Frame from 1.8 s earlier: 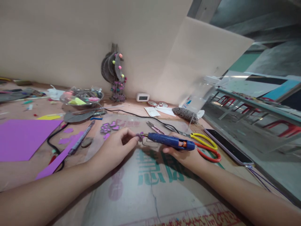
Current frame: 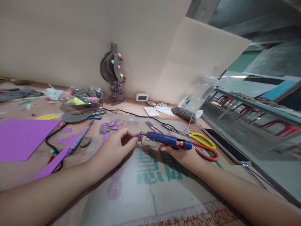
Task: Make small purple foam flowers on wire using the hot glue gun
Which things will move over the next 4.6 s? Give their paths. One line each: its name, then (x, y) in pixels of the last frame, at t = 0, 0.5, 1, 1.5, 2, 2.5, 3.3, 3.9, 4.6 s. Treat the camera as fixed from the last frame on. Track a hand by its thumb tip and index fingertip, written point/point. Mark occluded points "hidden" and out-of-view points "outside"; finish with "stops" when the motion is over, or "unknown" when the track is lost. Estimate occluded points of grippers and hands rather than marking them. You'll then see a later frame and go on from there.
right hand: (160, 146)/(166, 146) (160, 147)/(165, 146) (161, 146)/(166, 146) (160, 145)/(167, 145) (161, 145)/(164, 143) (160, 144)/(163, 141) (161, 144)/(162, 138) (160, 145)/(163, 141) (160, 147)/(164, 145)

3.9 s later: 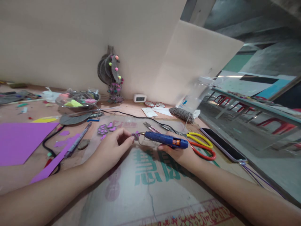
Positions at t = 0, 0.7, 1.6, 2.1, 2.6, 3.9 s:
blue hot glue gun: (165, 139) (165, 141) (165, 142) (170, 105) (162, 107) (161, 109)
right hand: (158, 145)/(160, 142) (158, 147)/(162, 146) (158, 149)/(163, 147) (168, 111)/(169, 111) (169, 106)/(173, 105) (144, 138)/(143, 143)

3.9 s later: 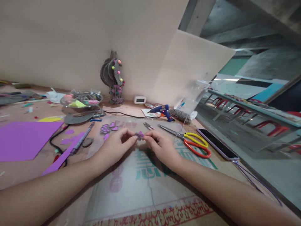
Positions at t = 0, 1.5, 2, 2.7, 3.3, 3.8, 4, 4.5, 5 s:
purple foam flower on grey string: (140, 135) (139, 139) (138, 138) (142, 141) stops
left hand: (137, 137)/(136, 141) (138, 136)/(136, 144) (138, 136)/(136, 144) (139, 138)/(139, 146) (140, 142)/(146, 141) (139, 140)/(141, 147) stops

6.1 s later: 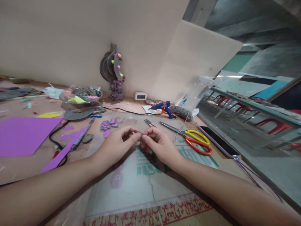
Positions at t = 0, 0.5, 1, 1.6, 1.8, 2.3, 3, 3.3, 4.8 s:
purple foam flower on grey string: (142, 136) (140, 139) (140, 139) (138, 141) (139, 138) (142, 136) (142, 135) (141, 135) (140, 132)
left hand: (140, 135)/(141, 136) (138, 135)/(139, 140) (140, 135)/(139, 141) (134, 126)/(135, 127) (129, 124)/(126, 136) (140, 133)/(139, 137) (140, 133)/(139, 135) (136, 128)/(135, 136) (137, 133)/(137, 136)
right hand: (142, 136)/(144, 138) (140, 138)/(142, 140) (140, 139)/(142, 141) (139, 139)/(142, 142) (142, 136)/(144, 139) (144, 134)/(146, 137) (145, 134)/(144, 138) (145, 134)/(144, 138) (149, 132)/(151, 134)

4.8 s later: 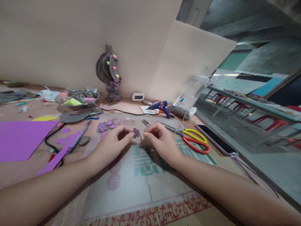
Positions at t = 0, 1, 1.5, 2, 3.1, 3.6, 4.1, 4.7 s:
purple foam flower on grey string: (136, 132) (138, 138) (139, 135) (139, 139) (139, 139) (144, 149) (141, 145) (137, 143)
pink thread snips: (147, 124) (147, 124) (147, 124) (150, 126) (153, 126) (145, 132) (171, 110) (146, 130)
left hand: (134, 133)/(134, 136) (136, 132)/(137, 131) (137, 137)/(138, 137) (136, 140)/(137, 140) (136, 140)/(137, 139) (140, 149)/(141, 150) (138, 145)/(138, 146) (137, 141)/(141, 134)
right hand: (145, 133)/(147, 134) (140, 138)/(139, 140) (141, 136)/(141, 140) (154, 124)/(155, 126) (154, 127)/(149, 116) (148, 135)/(140, 121) (173, 111)/(168, 104) (147, 140)/(141, 124)

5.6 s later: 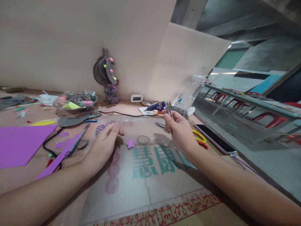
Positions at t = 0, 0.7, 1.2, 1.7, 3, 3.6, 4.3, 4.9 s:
purple foam flower on grey string: (130, 144) (135, 146) (139, 148) hidden (164, 138) (170, 149) (174, 152) (118, 153)
pink thread snips: (170, 113) (140, 142) (140, 144) (139, 141) (210, 94) (180, 112) (172, 127) (159, 141)
left hand: (120, 124)/(123, 135) (138, 143)/(138, 142) (141, 148)/(145, 146) (136, 140)/(136, 146) unknown
right hand: (163, 116)/(160, 116) (143, 137)/(142, 154) (142, 140)/(132, 143) (143, 139)/(132, 134) (197, 91)/(196, 104) (167, 116)/(165, 127) (157, 134)/(147, 125) (145, 149)/(145, 157)

